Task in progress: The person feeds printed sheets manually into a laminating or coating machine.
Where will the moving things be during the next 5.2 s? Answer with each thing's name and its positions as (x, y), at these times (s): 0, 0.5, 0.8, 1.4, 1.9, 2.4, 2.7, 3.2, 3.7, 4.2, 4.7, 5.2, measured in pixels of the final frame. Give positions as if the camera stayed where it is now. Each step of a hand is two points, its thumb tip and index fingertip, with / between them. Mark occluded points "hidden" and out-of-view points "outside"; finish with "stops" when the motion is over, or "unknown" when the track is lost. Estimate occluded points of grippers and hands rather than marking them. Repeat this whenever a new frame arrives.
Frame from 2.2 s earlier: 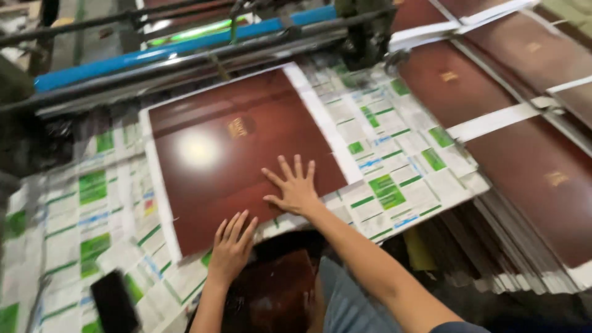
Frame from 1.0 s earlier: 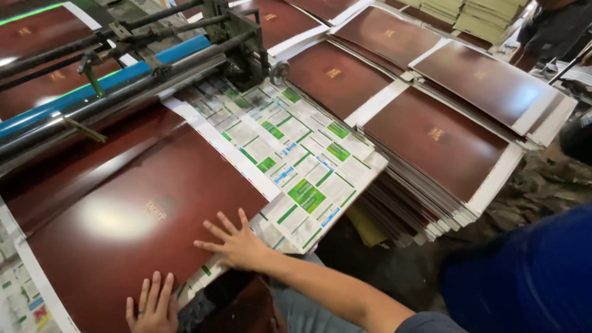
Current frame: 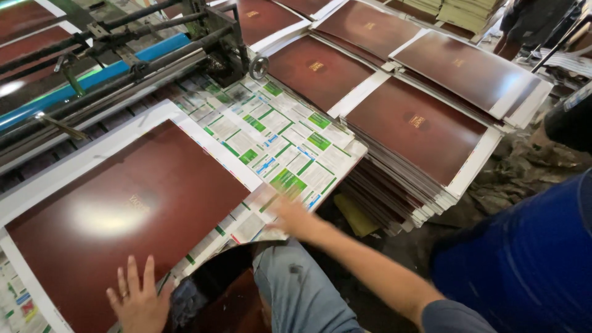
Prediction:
left hand: (173, 280)/(155, 256) (294, 218)/(289, 184) (284, 234)/(268, 203) (264, 266)/(252, 239) (266, 267)/(246, 238) (271, 173)/(247, 139) (249, 181)/(223, 151) (251, 199)/(232, 167) (243, 261)/(237, 233) (195, 326)/(187, 301) (172, 276)/(144, 254) (171, 279)/(151, 261)
right hand: (265, 229)/(255, 201) (373, 166)/(390, 133) (388, 157)/(411, 125) (404, 123)/(451, 74) (329, 213)/(337, 179) (266, 171)/(281, 127) (256, 171)/(272, 128) (262, 182)/(277, 142) (302, 216)/(302, 184) (296, 183)/(296, 167) (237, 266)/(227, 233) (196, 259)/(173, 228)

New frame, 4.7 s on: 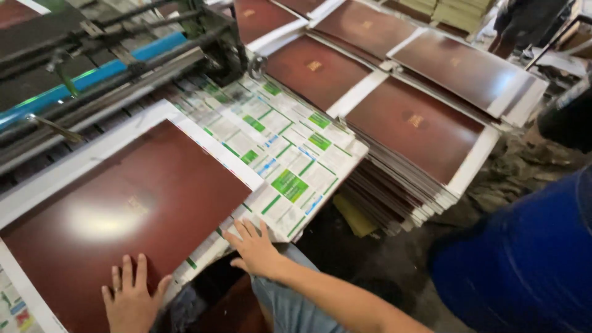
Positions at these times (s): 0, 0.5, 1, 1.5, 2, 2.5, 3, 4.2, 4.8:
maroon printed sheet: (130, 211) (133, 208) (119, 206) (125, 198) stops
left hand: (168, 276)/(138, 254) (166, 279)/(146, 261) (168, 280)/(166, 266) (180, 276)/(166, 262) (178, 278)/(164, 262) (178, 277)/(159, 260) stops
right hand: (234, 265)/(224, 231) (192, 258)/(168, 227) (178, 227)/(161, 223) (189, 229)/(170, 220) (181, 248)/(166, 222) stops

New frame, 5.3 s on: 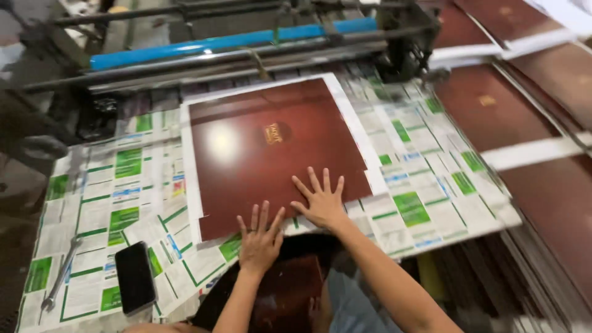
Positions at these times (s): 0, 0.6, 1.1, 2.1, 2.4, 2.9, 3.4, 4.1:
maroon printed sheet: (273, 139) (266, 96) (274, 83) (274, 83) (274, 83) hidden hidden hidden
maroon printed sheet: (282, 211) (282, 211) (285, 152) (285, 145) (278, 138) (271, 118) (267, 100) (271, 87)
maroon printed sheet: hidden hidden hidden hidden hidden (288, 185) (288, 185) (295, 149)
left hand: (281, 232)/(282, 209) (283, 234)/(285, 208) (279, 224)/(279, 205) (290, 226)/(289, 207) (292, 227)/(292, 202) (297, 221)/(291, 199) (298, 220)/(291, 197) (289, 218)/(289, 193)
right hand: (292, 205)/(295, 177) (277, 157)/(282, 130) (300, 223)/(298, 189) (313, 201)/(308, 181) (297, 204)/(300, 174) (295, 179)/(297, 153) (288, 158)/(292, 133) (313, 214)/(299, 193)

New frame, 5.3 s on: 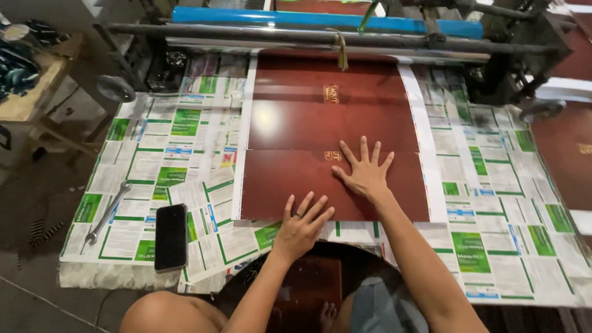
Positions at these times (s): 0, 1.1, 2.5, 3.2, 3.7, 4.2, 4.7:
maroon printed sheet: (331, 97) (337, 83) hidden hidden hidden hidden hidden
maroon printed sheet: (333, 185) (339, 164) (333, 78) (330, 5) (330, 5) hidden hidden
maroon printed sheet: hidden hidden (331, 168) (338, 143) (333, 133) (334, 95) (348, 85)
maroon printed sheet: hidden hidden hidden (335, 206) (335, 206) (335, 206) (371, 160)
right hand: (333, 170)/(343, 142) (356, 210)/(344, 189) (330, 150)/(342, 121) (367, 192)/(350, 174) (337, 207)/(345, 178) (332, 164)/(343, 136) (329, 211)/(348, 177)

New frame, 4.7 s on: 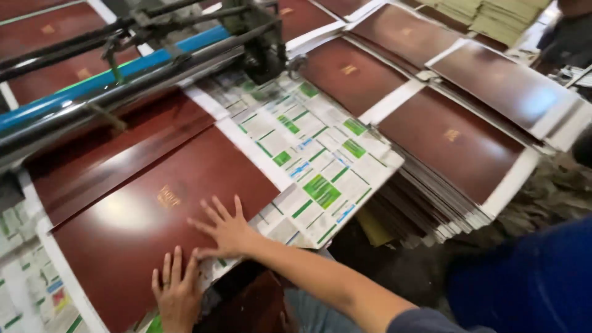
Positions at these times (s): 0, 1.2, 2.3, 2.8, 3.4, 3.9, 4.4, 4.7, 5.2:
maroon printed sheet: (166, 203) (111, 191) (101, 158) (114, 141) hidden hidden hidden hidden hidden
maroon printed sheet: hidden (165, 244) (165, 244) (166, 203) (129, 209) (113, 181) (107, 177) (106, 174) (91, 164)
left hand: (193, 273)/(194, 251) (195, 280)/(184, 262) (186, 289)/(184, 265) (179, 270)/(180, 254) (200, 283)/(187, 263) (196, 286)/(191, 263) (191, 286)/(188, 263) (192, 286)/(188, 262) (192, 286)/(183, 266)
right hand: (197, 257)/(190, 217) (194, 234)/(181, 205) (165, 218)/(159, 185) (221, 231)/(199, 228) (213, 257)/(196, 230) (195, 229)/(183, 199) (191, 228)/(179, 198) (189, 223)/(176, 194) (174, 213)/(167, 183)

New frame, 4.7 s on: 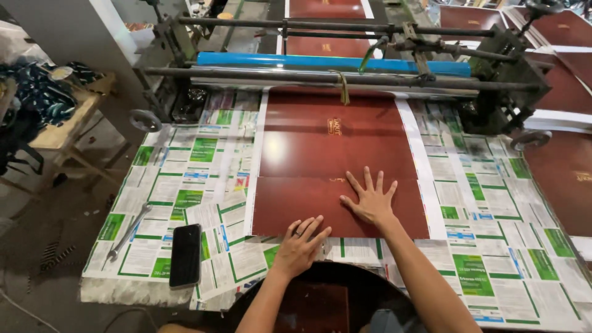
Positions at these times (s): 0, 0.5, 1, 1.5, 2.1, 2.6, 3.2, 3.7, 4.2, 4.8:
maroon printed sheet: (335, 128) (328, 114) (337, 109) (337, 109) hidden hidden hidden hidden hidden hidden
maroon printed sheet: (338, 208) (338, 208) (357, 194) (350, 188) (336, 141) (329, 116) (396, 30) stops
maroon printed sheet: hidden hidden hidden (339, 214) (339, 214) (339, 214) (357, 182) (360, 165) (353, 152) (338, 118)
left hand: (316, 246)/(329, 228) (315, 246)/(323, 227) (312, 236)/(320, 222) (319, 246)/(325, 229) (317, 252)/(322, 230) (318, 253)/(322, 233) (299, 233)/(311, 222) (308, 243)/(317, 225) stops
right hand: (341, 200)/(348, 172) (335, 184)/(346, 160) (354, 239)/(347, 212) (374, 219)/(360, 196) (342, 204)/(350, 178) (337, 175)/(348, 151) (348, 224)/(340, 207) (354, 208)/(347, 193) (333, 216)/(344, 189) (327, 178)/(339, 153)

